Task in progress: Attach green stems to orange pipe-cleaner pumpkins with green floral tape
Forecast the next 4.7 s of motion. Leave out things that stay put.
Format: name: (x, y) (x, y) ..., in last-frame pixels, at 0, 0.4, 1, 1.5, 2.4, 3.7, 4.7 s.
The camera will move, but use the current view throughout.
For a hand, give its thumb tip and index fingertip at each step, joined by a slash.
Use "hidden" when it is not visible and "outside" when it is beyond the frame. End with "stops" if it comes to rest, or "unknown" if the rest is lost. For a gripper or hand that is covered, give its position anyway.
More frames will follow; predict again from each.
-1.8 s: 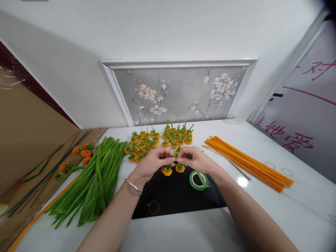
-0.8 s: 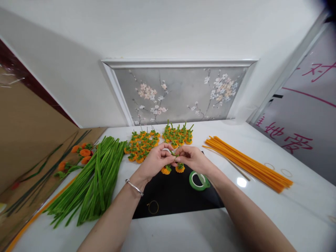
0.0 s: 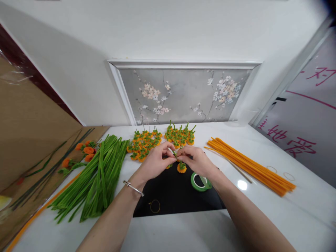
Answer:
orange pipe-cleaner pumpkin with green stem: (169, 165) (170, 165) (169, 165) (170, 158) (170, 159) (169, 160) (168, 169)
left hand: (176, 159)/(176, 153) (178, 158)/(175, 152) (180, 159)/(178, 155) (173, 157)/(175, 151) (175, 157)/(176, 160) (174, 161)/(175, 158) (179, 163)/(176, 164)

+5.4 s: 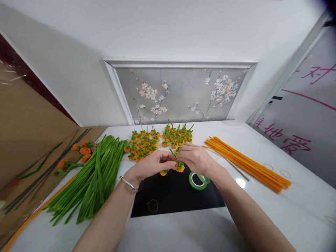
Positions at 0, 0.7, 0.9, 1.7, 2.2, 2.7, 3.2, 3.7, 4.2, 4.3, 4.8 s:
orange pipe-cleaner pumpkin with green stem: (164, 172) (164, 173) (165, 172) (165, 175) (167, 172) (167, 175) (166, 180) (161, 183) (161, 187) (162, 186) (162, 181)
small metal thread snips: hidden hidden hidden hidden hidden (204, 159) (183, 177) (177, 187) (178, 184) (178, 184) (197, 162)
left hand: (178, 166)/(176, 167) (177, 165)/(174, 168) (177, 164)/(176, 166) (179, 167)/(175, 163) (177, 165)/(177, 160) (180, 163)/(176, 163) (180, 169)/(174, 167) (174, 175)/(171, 170) (176, 178)/(173, 174) (176, 178)/(174, 174) (177, 172)/(172, 168)
right hand: (178, 157)/(176, 164) (176, 158)/(175, 163) (177, 158)/(177, 164) (176, 162)/(179, 167) (189, 145)/(183, 147) (208, 162)/(209, 159) (187, 175)/(182, 185) (177, 180)/(173, 190) (176, 176)/(174, 187) (178, 176)/(175, 187) (198, 165)/(195, 165)

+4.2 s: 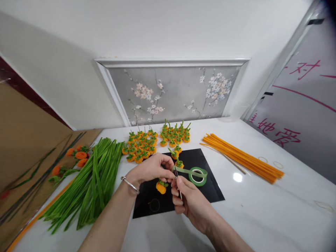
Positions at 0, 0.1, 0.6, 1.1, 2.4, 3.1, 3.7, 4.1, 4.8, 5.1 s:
orange pipe-cleaner pumpkin with green stem: (162, 186) (162, 186) (162, 181) (173, 173) (180, 183) (179, 183) (184, 178) (184, 182) (185, 177) (185, 181)
small metal thread snips: (178, 182) (178, 182) (196, 160) (205, 159) hidden hidden hidden (217, 164) stops
left hand: (176, 177)/(173, 173) (176, 177)/(174, 173) (176, 171)/(171, 167) (182, 161)/(176, 154) (190, 169)/(187, 158) (189, 167)/(189, 153) (192, 170)/(188, 152) (192, 170)/(190, 150) (192, 168)/(189, 148) (192, 171)/(194, 153)
right hand: (176, 174)/(175, 186) (178, 174)/(176, 186) (197, 162)/(194, 162) (208, 162)/(207, 160) (186, 164)/(187, 167) (200, 149)/(194, 154) (188, 160)/(188, 165) (189, 160)/(188, 167) (189, 162)/(185, 161) (189, 161)/(189, 169)

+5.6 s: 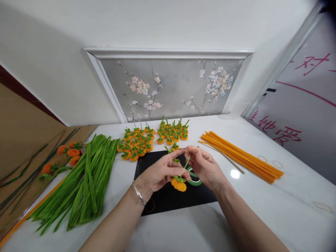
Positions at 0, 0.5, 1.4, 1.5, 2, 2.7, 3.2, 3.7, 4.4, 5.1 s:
orange pipe-cleaner pumpkin with green stem: (179, 183) (180, 182) (178, 181) (176, 173) (123, 168) (127, 164) stops
left hand: (187, 172)/(191, 152) (188, 169)/(189, 152) (187, 170)/(186, 155) (180, 160)/(181, 157) (122, 161)/(120, 160) (125, 162)/(124, 152) (141, 168)/(146, 169) (160, 173)/(165, 170) (164, 173)/(167, 173) (164, 172)/(165, 170)
right hand: (197, 153)/(189, 150) (186, 160)/(186, 166) (197, 150)/(194, 148) (204, 145)/(200, 145) (196, 152)/(191, 155) (196, 151)/(192, 155) (201, 155)/(196, 151) (201, 157)/(195, 153) (191, 159)/(183, 154) (218, 184)/(208, 185)

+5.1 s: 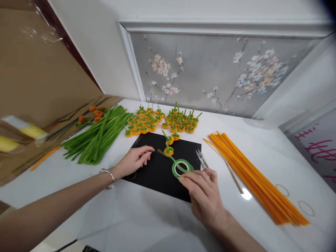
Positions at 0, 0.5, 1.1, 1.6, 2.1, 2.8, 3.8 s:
orange pipe-cleaner pumpkin with green stem: (169, 150) (169, 150) (169, 150) (167, 151) (168, 159) (162, 159) (165, 163)
green floral tape roll: (182, 169) (182, 169) (175, 167) (177, 169) (177, 170) (172, 169) (177, 171)
left hand: (152, 153)/(155, 152) (158, 154)/(156, 156) (156, 167)/(156, 171) (166, 157)/(169, 151) (168, 164)/(174, 160) (162, 155)/(164, 157) (162, 160)/(168, 164)
right hand: (193, 186)/(178, 182) (183, 166)/(177, 157) (159, 164)/(160, 168) (177, 160)/(173, 161) (178, 162)/(173, 163) (169, 167)/(159, 166) (173, 162)/(168, 163)

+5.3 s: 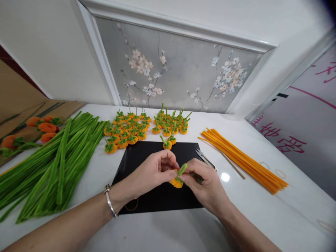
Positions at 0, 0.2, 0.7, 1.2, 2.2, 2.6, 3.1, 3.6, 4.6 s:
orange pipe-cleaner pumpkin with green stem: (178, 179) (178, 179) (178, 171) (174, 177) (172, 178) (171, 181) (172, 181) (172, 185) (177, 175)
green floral tape roll: (198, 179) (198, 179) (187, 181) (189, 181) (192, 182) (185, 168) hidden hidden hidden
left hand: (181, 174)/(176, 169) (181, 172)/(177, 168) (182, 179)/(183, 175) (183, 186)/(173, 183) (177, 183)/(170, 184) (178, 185)/(172, 185) (178, 180)/(174, 181) (176, 181)/(171, 186) (186, 184)/(177, 183)
right hand: (181, 175)/(181, 178) (182, 173)/(184, 180) (183, 170)/(187, 176) (176, 177)/(181, 169) (174, 184)/(177, 180) (182, 177)/(177, 184) (183, 176)/(178, 179) (183, 176)/(179, 181) (183, 175)/(183, 169)

